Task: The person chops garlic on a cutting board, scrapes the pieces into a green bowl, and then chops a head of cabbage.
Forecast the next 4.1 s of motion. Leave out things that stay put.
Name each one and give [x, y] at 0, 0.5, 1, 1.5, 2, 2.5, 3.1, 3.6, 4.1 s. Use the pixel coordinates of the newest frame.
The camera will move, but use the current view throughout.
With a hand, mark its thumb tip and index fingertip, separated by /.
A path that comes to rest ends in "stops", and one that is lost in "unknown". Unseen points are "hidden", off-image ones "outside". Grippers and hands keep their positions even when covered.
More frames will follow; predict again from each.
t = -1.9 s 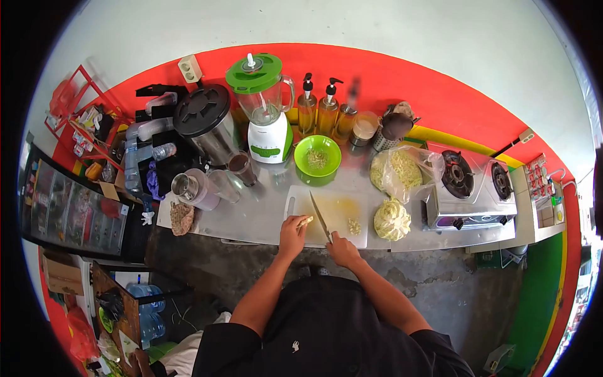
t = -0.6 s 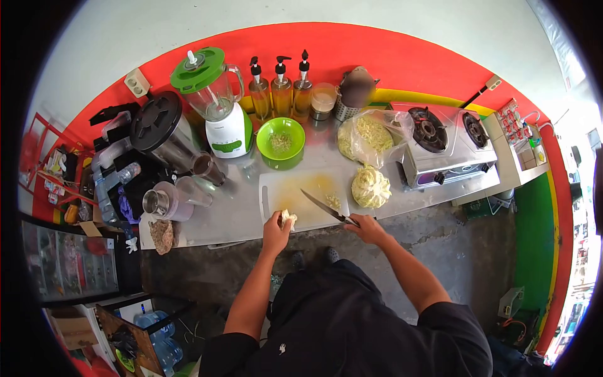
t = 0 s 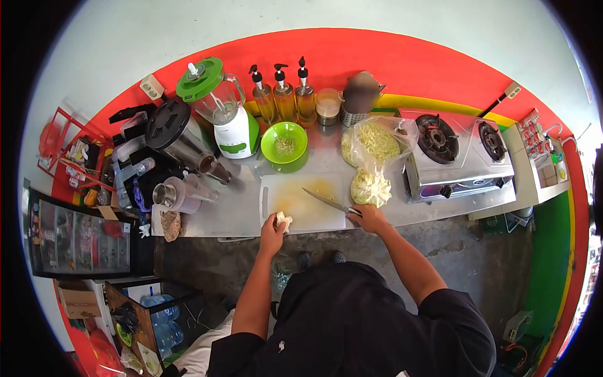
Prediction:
kitchen knife: [333, 204] [326, 205] [327, 201] [320, 204] stops
small cabbage chunk: [284, 221] [300, 218] [313, 210] [315, 213] stops
left hand: [285, 221]/[280, 212] [302, 216]/[297, 210] [313, 210]/[306, 203] [314, 215]/[316, 209] stops
right hand: [349, 213]/[354, 212] [342, 216]/[345, 212] [335, 220]/[340, 214] [326, 229]/[334, 226] [328, 233]/[332, 223] [329, 231]/[332, 221] [327, 230]/[331, 221] stops

